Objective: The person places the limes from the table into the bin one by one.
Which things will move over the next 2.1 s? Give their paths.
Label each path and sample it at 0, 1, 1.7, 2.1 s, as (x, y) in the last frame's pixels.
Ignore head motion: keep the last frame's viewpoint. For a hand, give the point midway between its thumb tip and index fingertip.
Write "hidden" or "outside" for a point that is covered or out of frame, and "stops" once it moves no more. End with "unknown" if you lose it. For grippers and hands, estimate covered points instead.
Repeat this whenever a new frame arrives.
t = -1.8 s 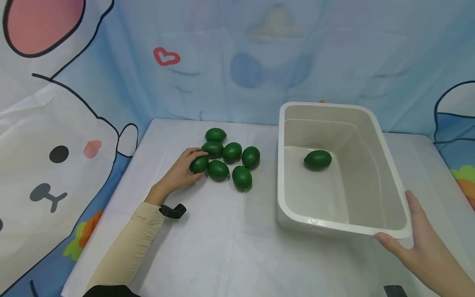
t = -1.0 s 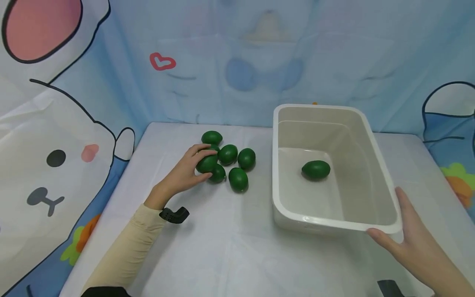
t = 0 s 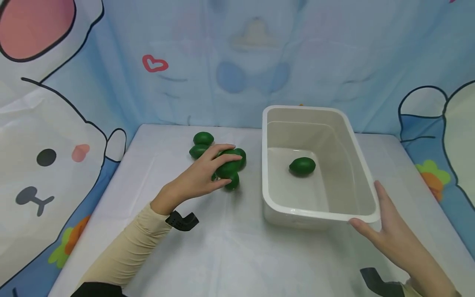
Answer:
green lime: (228, 166) (262, 174) (289, 203) (289, 203)
left hand: (249, 169) (283, 182) (296, 183) (280, 178)

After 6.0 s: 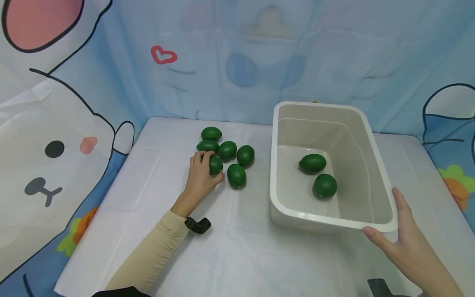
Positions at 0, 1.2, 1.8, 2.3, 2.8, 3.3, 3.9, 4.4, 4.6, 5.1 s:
green lime: (214, 165) (238, 159) (257, 164) (273, 172) (286, 181) (305, 188) stops
left hand: (232, 162) (256, 156) (275, 161) (289, 168) (299, 175) (290, 171) (258, 168) (250, 173) stops

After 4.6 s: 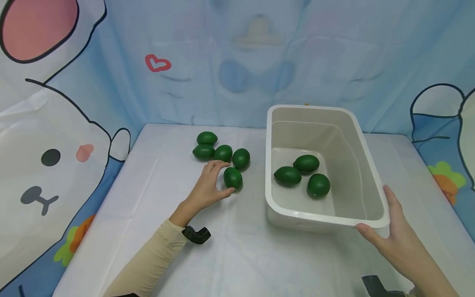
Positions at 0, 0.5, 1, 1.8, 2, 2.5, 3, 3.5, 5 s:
green lime: (232, 179) (232, 179) (233, 178) (234, 178) (234, 178) (235, 178) (235, 174) (235, 171) (241, 169)
left hand: (245, 176) (246, 178) (247, 178) (251, 179) (251, 179) (252, 178) (251, 175) (251, 172) (258, 170)

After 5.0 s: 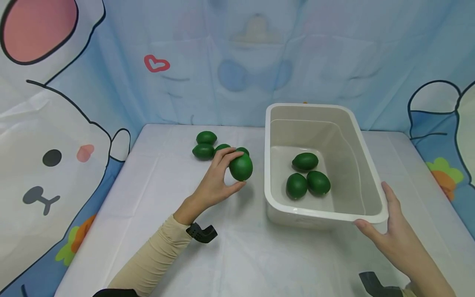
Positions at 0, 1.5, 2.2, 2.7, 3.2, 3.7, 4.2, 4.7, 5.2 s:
green lime: (240, 167) (256, 164) (275, 165) (284, 203) stops
left hand: (257, 168) (273, 168) (287, 168) unknown

